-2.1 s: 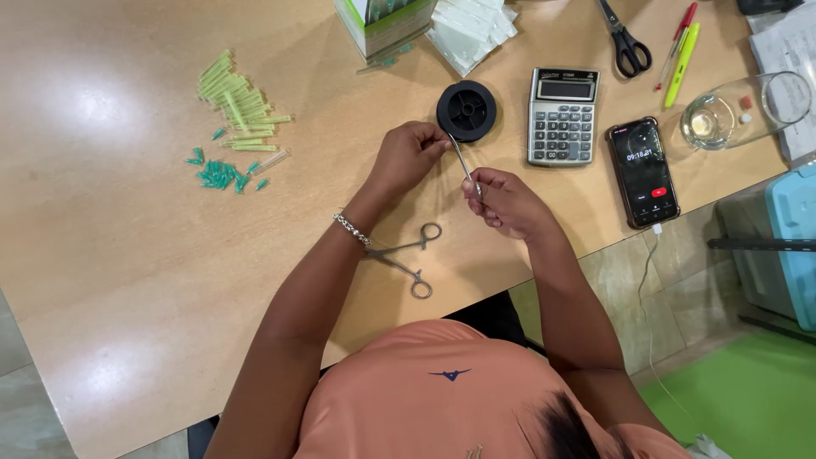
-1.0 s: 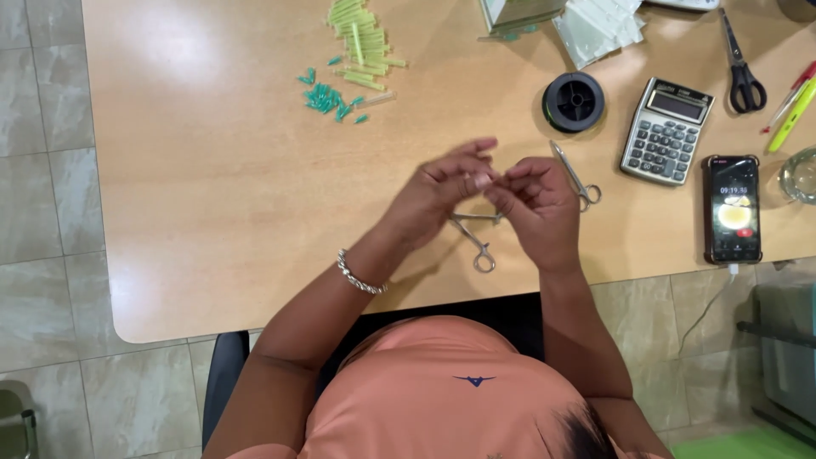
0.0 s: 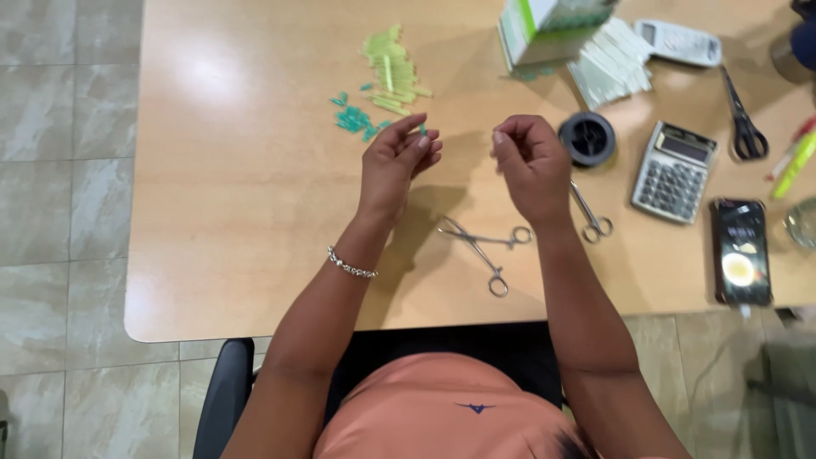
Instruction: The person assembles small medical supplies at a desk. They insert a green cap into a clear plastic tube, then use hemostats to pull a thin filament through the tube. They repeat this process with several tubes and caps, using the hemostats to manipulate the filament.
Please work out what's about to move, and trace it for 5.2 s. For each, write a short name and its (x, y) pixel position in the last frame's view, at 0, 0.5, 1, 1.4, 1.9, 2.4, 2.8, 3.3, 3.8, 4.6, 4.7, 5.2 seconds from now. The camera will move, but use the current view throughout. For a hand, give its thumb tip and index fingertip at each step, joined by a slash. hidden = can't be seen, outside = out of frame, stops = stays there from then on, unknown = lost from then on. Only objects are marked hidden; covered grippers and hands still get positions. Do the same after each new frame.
needle with green hub: (422, 130) (403, 126) (405, 129) (409, 130) (409, 129) (409, 130) (410, 130) (410, 131) (411, 132) (404, 127) (411, 131) (399, 126)
left hand: (423, 140)/(421, 116) (407, 134)/(403, 120) (410, 136)/(407, 121) (414, 139)/(411, 123) (414, 137)/(411, 124) (415, 138)/(411, 124) (416, 139)/(414, 124) (417, 139)/(414, 124) (418, 138)/(415, 126) (413, 134)/(407, 117) (418, 137)/(412, 119) (407, 131)/(396, 113)
right hand: (500, 133)/(500, 133) (449, 160)/(451, 158) (457, 158)/(455, 158) (458, 160)/(455, 161) (458, 162)/(453, 164) (457, 163)/(453, 163) (456, 161)/(454, 161) (457, 161)/(453, 160) (456, 160)/(454, 161) (452, 161)/(456, 162) (449, 157)/(453, 160) (447, 160)/(449, 160)

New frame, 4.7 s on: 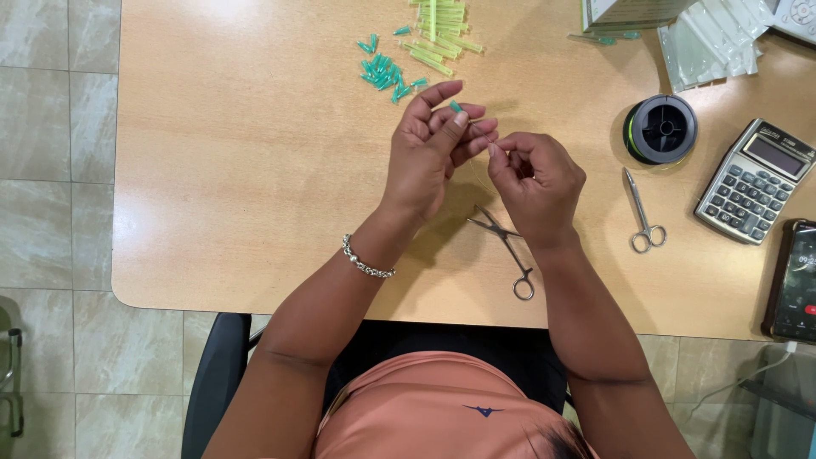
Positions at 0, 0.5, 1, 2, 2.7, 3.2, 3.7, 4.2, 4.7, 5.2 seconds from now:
needle with green hub: (456, 108) (443, 99) (436, 93) (505, 159) stops
left hand: (463, 114)/(457, 88) (451, 105)/(438, 78) (443, 100)/(430, 76) (501, 168)/(502, 130) (507, 163)/(507, 153) (509, 170)/(507, 158) (508, 171)/(508, 155) (508, 171)/(508, 155) (509, 171)/(508, 153) (509, 173)/(501, 154)
right hand: (497, 144)/(501, 148) (494, 147)/(497, 148) (481, 153)/(490, 153) (561, 112)/(558, 118) (508, 139)/(504, 128) (583, 108)/(575, 87) (606, 92)/(599, 85) (534, 127)/(537, 113) (513, 138)/(516, 144) (527, 128)/(523, 130)

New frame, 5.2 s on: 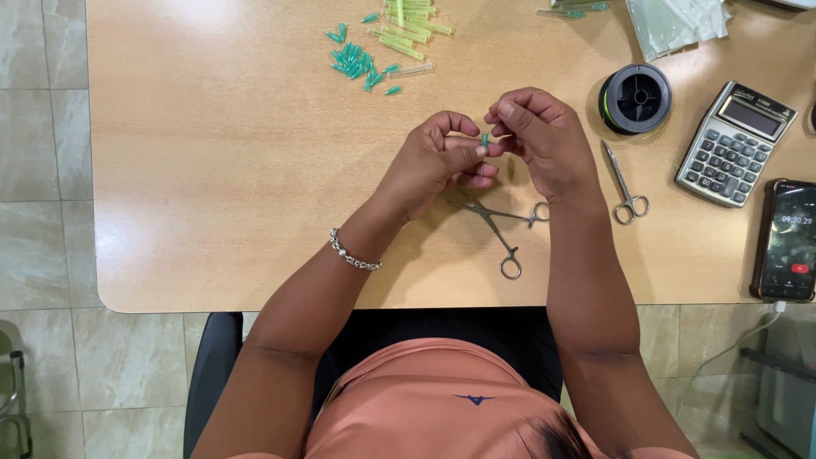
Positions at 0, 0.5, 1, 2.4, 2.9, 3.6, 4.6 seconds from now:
needle with green hub: (485, 140) (484, 141) (484, 140) (463, 112) (461, 120) (471, 120) (482, 104)
left hand: (484, 151)/(475, 133) (483, 150)/(474, 133) (484, 151)/(475, 133) (468, 120)/(457, 104) (471, 124)/(466, 114) (460, 118)/(458, 116) (467, 107)/(465, 107)
right hand: (498, 105)/(496, 108) (491, 111)/(493, 119) (499, 106)/(498, 110) (489, 123)/(493, 114) (478, 140)/(480, 138) (515, 263)/(528, 214) (487, 265)/(495, 209)

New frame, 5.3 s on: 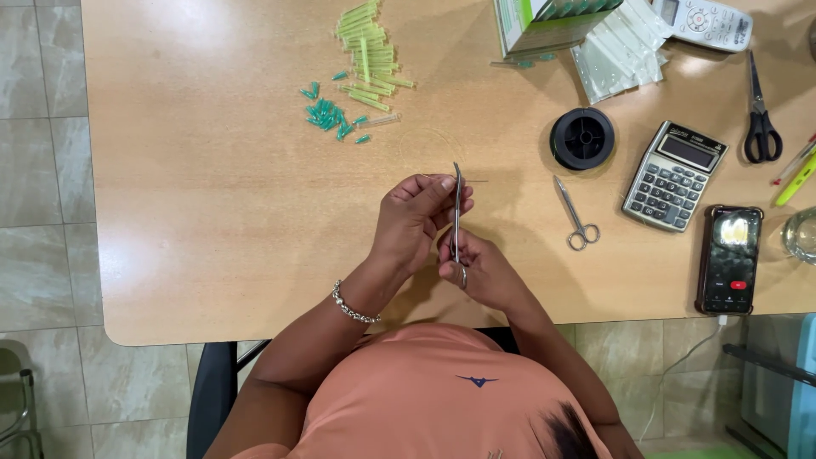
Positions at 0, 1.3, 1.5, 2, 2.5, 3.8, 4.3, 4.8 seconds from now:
steel hemostat: (458, 223) (461, 222) (461, 222) (472, 228) (462, 221) (454, 263) (461, 269) (461, 269)
needle with green hub: (459, 181) (461, 181) (461, 181) (464, 183) (462, 184) (458, 183) (483, 213) hidden
thin yellow filament with metal tip: hidden hidden hidden hidden hidden (472, 180) (486, 214) hidden
left hand: (451, 182)/(447, 186) (454, 181)/(454, 185) (452, 181)/(455, 184) (459, 183)/(466, 190) (461, 184)/(458, 188) (447, 181)/(453, 187) (476, 210)/(479, 217) (299, 141)/(302, 141)
right hand: (435, 269)/(439, 258) (435, 262)/(448, 261) (435, 260)/(448, 260) (471, 272)/(458, 275) (431, 248)/(450, 255) (464, 266)/(473, 262) (494, 211)/(496, 210) (716, 192)/(714, 193)

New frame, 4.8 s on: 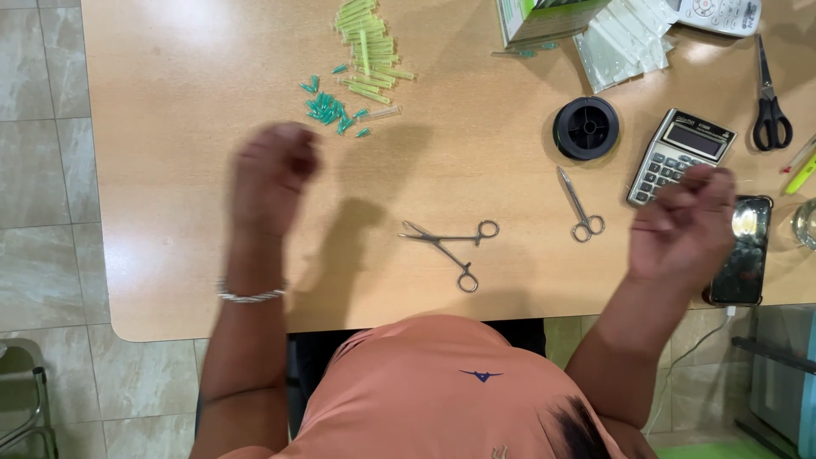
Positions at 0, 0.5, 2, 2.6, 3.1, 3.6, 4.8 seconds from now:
thin yellow filament with metal tip: hidden hidden (475, 202) (481, 216) (485, 214) (486, 214) (452, 163)
left hand: (297, 134)/(301, 134) (256, 128)/(255, 118) (469, 215)/(472, 206) (477, 217)/(481, 216) (483, 223)/(487, 219) (481, 221)/(483, 216) (475, 221)/(477, 216)
right hand: (722, 179)/(719, 180) (693, 162)/(706, 170) (493, 211)/(501, 209) (489, 201)/(490, 209) (486, 203)/(488, 212) (485, 203)/(491, 210) (505, 208)/(498, 198)

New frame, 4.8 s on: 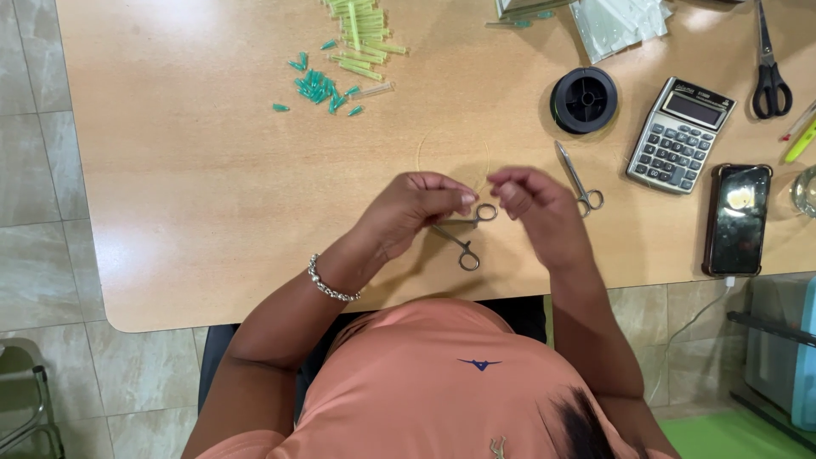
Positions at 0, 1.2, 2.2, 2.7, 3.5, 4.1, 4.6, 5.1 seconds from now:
steel hemostat: (458, 233) (458, 233) (458, 233) (458, 233) (442, 238) (462, 219) (462, 206) (463, 203)
thin yellow filament with metal tip: (449, 140) (449, 132) (452, 127) (450, 131) (445, 136) (409, 123) stops
left hand: (474, 198)/(476, 193) (474, 208)/(474, 205) (474, 209)/(474, 205) (473, 204)/(473, 202) (433, 163)/(434, 156) (446, 188)/(446, 177) (453, 194)/(456, 181) (449, 189)/(457, 172)
right hand: (504, 185)/(496, 175) (486, 175)/(487, 182) (489, 169)/(485, 176) (496, 168)/(485, 168) (477, 264)/(474, 223) (477, 276)/(440, 252) (508, 248)/(444, 248) (515, 245)/(456, 253)

